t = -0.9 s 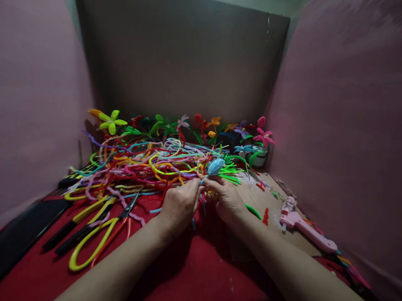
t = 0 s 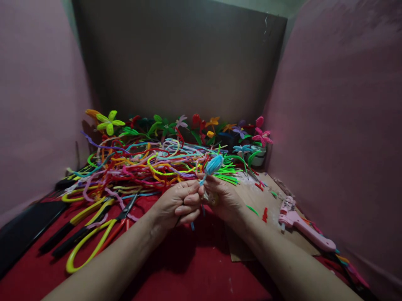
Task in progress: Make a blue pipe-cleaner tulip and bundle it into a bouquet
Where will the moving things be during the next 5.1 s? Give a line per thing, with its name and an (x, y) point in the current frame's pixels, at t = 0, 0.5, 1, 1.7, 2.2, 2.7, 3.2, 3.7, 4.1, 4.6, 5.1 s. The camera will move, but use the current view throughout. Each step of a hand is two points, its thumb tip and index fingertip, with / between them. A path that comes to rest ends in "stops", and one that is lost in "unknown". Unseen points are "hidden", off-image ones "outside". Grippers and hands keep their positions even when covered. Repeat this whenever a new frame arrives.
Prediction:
right hand: (205, 185)/(200, 176) (203, 184)/(202, 180) (206, 183)/(201, 179) (204, 182)/(200, 181) (204, 182)/(200, 180) (203, 183)/(199, 184) (203, 184)/(200, 179) (205, 182)/(203, 181) (204, 182)/(200, 181) (204, 181)/(203, 181) (203, 184)/(203, 187)

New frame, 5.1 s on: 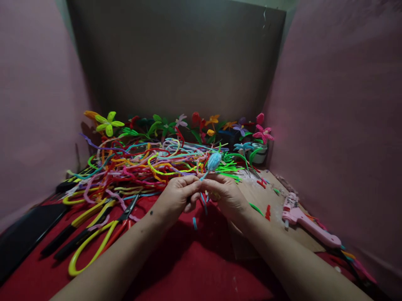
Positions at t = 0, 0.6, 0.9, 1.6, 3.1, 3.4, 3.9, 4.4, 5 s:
right hand: (203, 183)/(204, 186) (206, 181)/(205, 179) (203, 181)/(201, 180) (204, 183)/(199, 176) (205, 180)/(200, 178) (203, 181)/(197, 178) (204, 182)/(202, 181) (204, 180)/(199, 176) (205, 182)/(199, 176)

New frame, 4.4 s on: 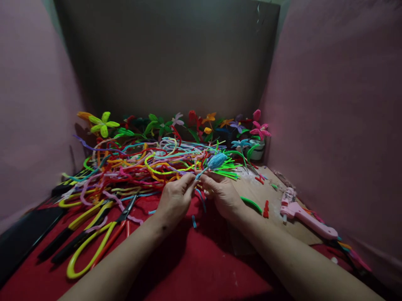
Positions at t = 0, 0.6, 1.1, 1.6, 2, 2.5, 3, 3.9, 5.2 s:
right hand: (202, 178)/(197, 174) (203, 180)/(197, 174) (202, 180)/(199, 178) (201, 179)/(194, 180) (202, 180)/(198, 176) (200, 179)/(196, 178) (202, 181)/(199, 182) (202, 179)/(201, 178) (202, 179)/(199, 183)

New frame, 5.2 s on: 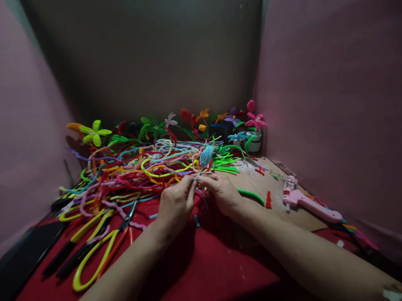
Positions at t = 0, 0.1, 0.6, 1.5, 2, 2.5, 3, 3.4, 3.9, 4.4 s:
blue pipe-cleaner tulip: (205, 159) (205, 158) (205, 157) (207, 157) (209, 158) (210, 155) (208, 156) (195, 163) (193, 165) (184, 175)
left hand: (197, 184)/(198, 187) (197, 182)/(199, 188) (197, 179)/(197, 187) (199, 180)/(199, 186) (200, 180)/(199, 188) (199, 180)/(202, 186) (189, 173)/(191, 175) (194, 173)/(189, 172) (193, 176)/(188, 172) (184, 174)/(184, 166)
right hand: (198, 178)/(196, 182) (199, 178)/(195, 184) (199, 180)/(194, 181) (199, 179)/(195, 182) (199, 178)/(199, 180) (201, 176)/(197, 178) (198, 178)/(200, 180) (192, 186)/(186, 188) (195, 184)/(192, 191) (197, 184)/(194, 190)

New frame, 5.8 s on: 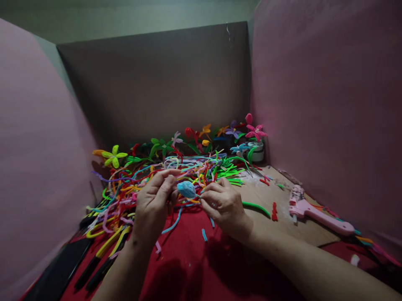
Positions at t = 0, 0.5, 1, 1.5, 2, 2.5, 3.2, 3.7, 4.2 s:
blue pipe-cleaner tulip: (188, 191) (209, 170) (213, 172) (207, 169) (209, 174) (208, 173) (214, 175) (214, 173) (212, 170)
left hand: (176, 178)/(179, 176) (201, 191)/(202, 191) (205, 201)/(207, 203) (203, 196)/(202, 206) (202, 207)/(203, 214) (203, 203)/(205, 202) (201, 203)/(204, 211) (204, 205)/(205, 202) (202, 196)/(201, 208)
right hand: (201, 200)/(200, 207) (203, 190)/(203, 193) (204, 190)/(205, 193) (201, 195)/(198, 195) (204, 202)/(197, 198) (202, 195)/(203, 192) (203, 203)/(198, 197) (203, 194)/(205, 191) (202, 196)/(202, 192)

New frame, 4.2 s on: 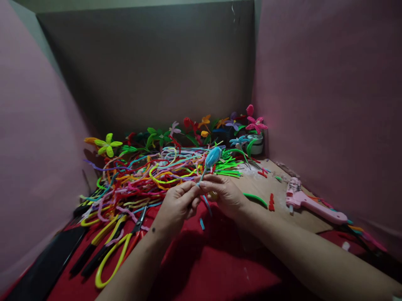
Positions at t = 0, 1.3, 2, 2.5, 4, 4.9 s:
left hand: (201, 185)/(199, 197) (200, 185)/(197, 196) (197, 188)/(201, 197) (204, 195)/(204, 192) (197, 189)/(200, 193) (200, 193)/(201, 194)
right hand: (201, 185)/(201, 182) (201, 185)/(196, 187) (201, 186)/(197, 190) (203, 181)/(202, 182) stops

